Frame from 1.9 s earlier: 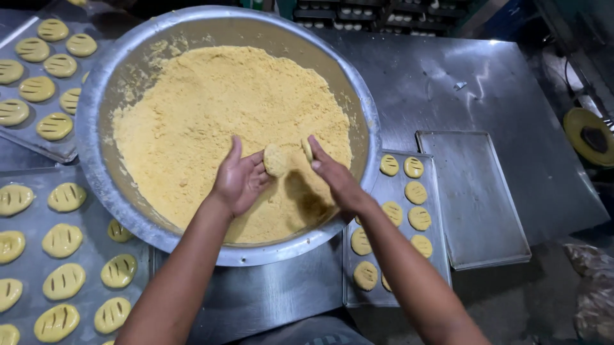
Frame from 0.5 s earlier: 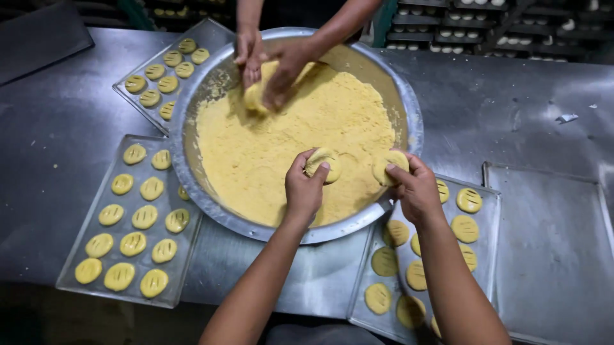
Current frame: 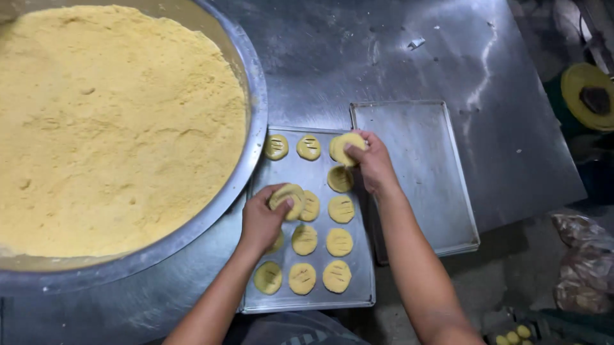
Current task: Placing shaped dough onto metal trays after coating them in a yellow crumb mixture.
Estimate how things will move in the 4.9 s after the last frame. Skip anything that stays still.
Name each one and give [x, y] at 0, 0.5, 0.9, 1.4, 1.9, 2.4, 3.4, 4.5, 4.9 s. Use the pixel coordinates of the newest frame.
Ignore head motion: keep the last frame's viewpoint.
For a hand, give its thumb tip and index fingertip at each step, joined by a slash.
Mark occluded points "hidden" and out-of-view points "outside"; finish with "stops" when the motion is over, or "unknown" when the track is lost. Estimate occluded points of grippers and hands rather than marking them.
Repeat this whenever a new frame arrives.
scored yellow dough round: [287, 201] [285, 180] stops
scored yellow dough round: [349, 149] [312, 179] [320, 183] stops
scored yellow dough round: [309, 148] [309, 148] [309, 148] [315, 147] [111, 166] [139, 198] [122, 166] [330, 155] [321, 155]
scored yellow dough round: [337, 149] [337, 149] [349, 150] [354, 144] [192, 151] [185, 171] [133, 163] [354, 156] hidden
left hand: [290, 199]/[286, 184] [289, 178]/[270, 160] [297, 160]/[293, 149] [328, 154]/[330, 137] [122, 177]/[123, 163] [156, 197]/[149, 170] [89, 162]/[133, 150] [333, 155]/[323, 144] [327, 208]/[322, 192]
right hand: [344, 147]/[348, 134] [308, 180]/[314, 166] [348, 152]/[358, 143] [356, 143]/[364, 131] [189, 162]/[182, 146] [175, 192]/[175, 156] [117, 178]/[143, 146] [354, 154]/[361, 144] [329, 144]/[333, 133]

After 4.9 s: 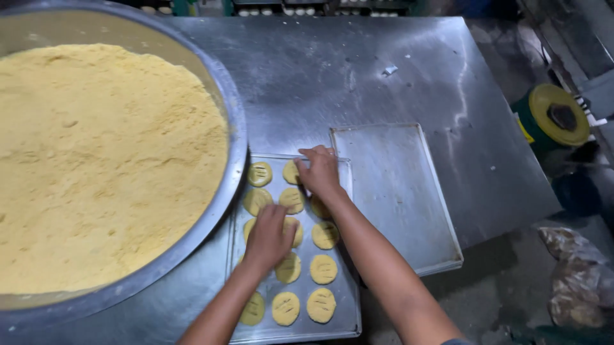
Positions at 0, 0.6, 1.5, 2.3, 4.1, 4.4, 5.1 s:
metal baking tray of dough rounds: [293, 247] [293, 247] [293, 247] [290, 253] [243, 252] [157, 300] outside
scored yellow dough round: [257, 201] [257, 201] [257, 201] [257, 201] [144, 290] outside outside
scored yellow dough round: [292, 200] [292, 200] [292, 200] [292, 200] [203, 221] [92, 300] outside
scored yellow dough round: [293, 172] [293, 172] [293, 172] hidden hidden [18, 289] outside
scored yellow dough round: hidden hidden [326, 178] [326, 178] hidden [54, 220] outside
scored yellow dough round: [259, 173] [234, 149] [157, 180] [264, 176] [75, 316] outside outside
left hand: [293, 225]/[287, 210] [126, 340]/[120, 328] [105, 344]/[112, 315] [234, 333]/[232, 309] outside outside outside
right hand: [296, 163]/[300, 152] [226, 159]/[228, 144] [156, 179]/[157, 161] [259, 178]/[264, 166] unknown

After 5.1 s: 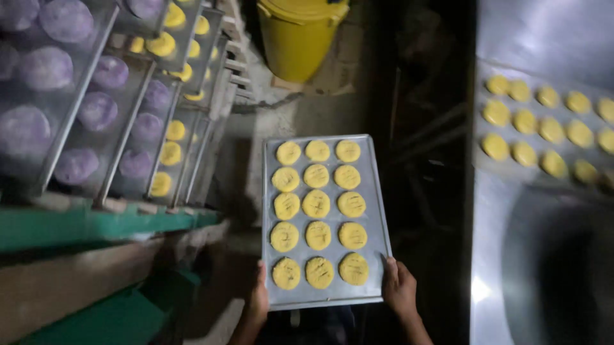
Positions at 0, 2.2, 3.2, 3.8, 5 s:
metal baking tray of glazed dough rounds: [549, 128] [549, 128] [481, 62] outside outside
scored yellow dough round: [606, 109] [606, 109] [527, 38] hidden outside
scored yellow dough round: [607, 141] [607, 141] [514, 85] hidden outside
scored yellow dough round: [578, 103] [578, 103] [503, 41] hidden outside
scored yellow dough round: hidden [530, 105] [522, 106] hidden outside
scored yellow dough round: [579, 134] [579, 134] [493, 82] hidden outside
scored yellow dough round: [585, 172] [585, 172] [500, 109] hidden outside
scored yellow dough round: [548, 97] [548, 97] [478, 43] outside outside
scored yellow dough round: [552, 130] [552, 130] [473, 81] [488, 6] outside
right hand: [391, 259]/[386, 270] [373, 153]/[370, 156] [444, 144]/[424, 140] [457, 117]/[441, 116] outside

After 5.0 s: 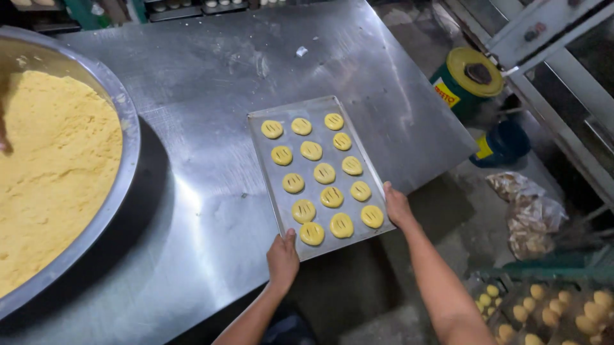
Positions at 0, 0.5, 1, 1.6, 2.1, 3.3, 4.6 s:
metal baking tray of glazed dough rounds: [322, 175] [314, 167] [245, 206] [185, 223] [185, 223] [252, 204] [247, 215]
stack of empty metal trays: [324, 179] [317, 173] [249, 212] [188, 229] [188, 229] [256, 210] [251, 222]
scored yellow dough round: [272, 128] [262, 119] [200, 149] [138, 161] [138, 161] [200, 149] outside
scored yellow dough round: [301, 126] [292, 115] [234, 148] [169, 164] [169, 164] [233, 144] [23, 169]
scored yellow dough round: [281, 154] [273, 147] [203, 181] [152, 191] [152, 191] [208, 185] hidden
scored yellow dough round: [333, 121] [323, 108] [272, 145] [201, 166] [201, 166] [272, 140] [277, 154]
scored yellow dough round: [311, 149] [301, 140] [238, 178] [179, 193] [179, 193] [244, 179] [242, 187]
scored yellow dough round: [342, 141] [331, 129] [276, 170] [206, 191] [206, 191] [278, 165] [277, 180]
scored yellow dough round: [293, 182] [285, 174] [208, 215] [158, 224] [158, 224] [218, 220] [211, 225]
scored yellow dough round: [324, 172] [314, 163] [246, 207] [189, 220] [189, 220] [254, 206] hidden
left hand: [290, 230]/[290, 243] [279, 220]/[277, 228] [182, 269]/[181, 274] outside outside [200, 235]/[191, 235] outside
right hand: [387, 182]/[382, 191] [363, 154]/[361, 164] [313, 218]/[312, 221] [173, 247]/[184, 224] [156, 256]/[165, 232] [302, 205]/[308, 196] [23, 163]/[29, 156]

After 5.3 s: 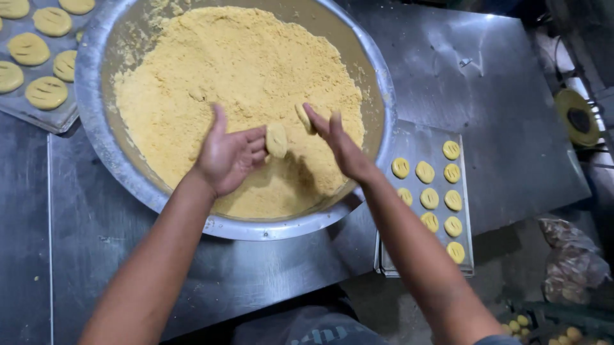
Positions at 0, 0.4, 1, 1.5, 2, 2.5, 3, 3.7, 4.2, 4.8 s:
scored yellow dough round: [276, 140] [273, 123] [418, 142] [396, 118] [401, 127] stops
scored yellow dough round: [305, 118] [286, 123] [472, 138] [424, 119] [424, 130] stops
scored yellow dough round: [400, 168] [400, 168] [400, 168] [400, 168] [398, 156] [460, 176] [246, 165] [270, 150] [274, 131] [410, 163]
scored yellow dough round: [451, 149] [451, 149] [451, 149] [451, 149] [448, 136] [468, 145] [363, 167] [319, 151] [290, 134] [503, 235]
left hand: [227, 107]/[271, 135] [221, 109]/[270, 113] [420, 142]/[419, 128] [398, 118]/[392, 106] [407, 152]/[396, 148] [460, 181]/[468, 162] [258, 179]/[250, 166] [242, 129]/[267, 148] [246, 122]/[265, 119] [412, 167]/[410, 147]
right hand: [336, 115]/[306, 105] [297, 134]/[289, 108] [462, 137]/[463, 128] [414, 121]/[418, 113] [450, 138]/[456, 133] [471, 145]/[464, 138] [365, 168]/[352, 156] [325, 160]/[315, 148] [306, 149]/[295, 117] [504, 235]/[502, 225]

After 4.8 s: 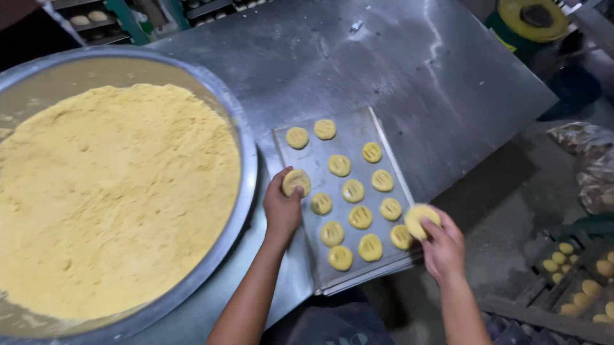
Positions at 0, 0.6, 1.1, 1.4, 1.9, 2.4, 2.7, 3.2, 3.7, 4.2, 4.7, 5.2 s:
scored yellow dough round: [296, 182] [312, 169] [299, 173] stops
scored yellow dough round: [421, 220] [385, 142] [345, 125] [342, 131] stops
scored yellow dough round: [339, 165] [339, 165] [339, 165] [336, 168] [166, 284] [85, 241] [89, 232] [106, 226] [305, 180] [326, 157] [320, 159] [320, 159]
scored yellow dough round: [371, 151] [371, 151] [371, 151] [363, 157] [303, 174] [180, 189] [113, 202] [124, 219] [373, 167] [349, 151] stops
scored yellow dough round: [320, 203] [320, 203] [320, 203] [320, 203] [320, 203] [320, 203] [320, 203] [320, 203] [320, 203] [320, 203] [304, 207] [176, 260]
scored yellow dough round: [352, 190] [352, 190] [352, 190] [352, 190] [352, 190] [352, 190] [352, 190] [352, 190] [352, 190] [352, 190] [334, 195] [343, 214]
left hand: [295, 187]/[286, 168] [316, 170]/[302, 156] [331, 171]/[322, 167] [343, 175]/[339, 168] [167, 286]/[170, 269] [131, 251]/[96, 229] [36, 225]/[94, 221] [69, 229]/[118, 209] [306, 179]/[303, 167] [330, 156]/[316, 143] [308, 206]/[298, 206] [179, 257]/[179, 240]
right hand: [424, 220]/[423, 207] [380, 146]/[381, 134] [346, 127]/[350, 115] [367, 162]/[374, 155] [312, 172]/[299, 164] [151, 217]/[171, 182] [96, 212]/[130, 184] [124, 230]/[134, 196] [365, 166]/[367, 156] [346, 157]/[352, 145] [337, 196]/[340, 185] [343, 213]/[335, 207]

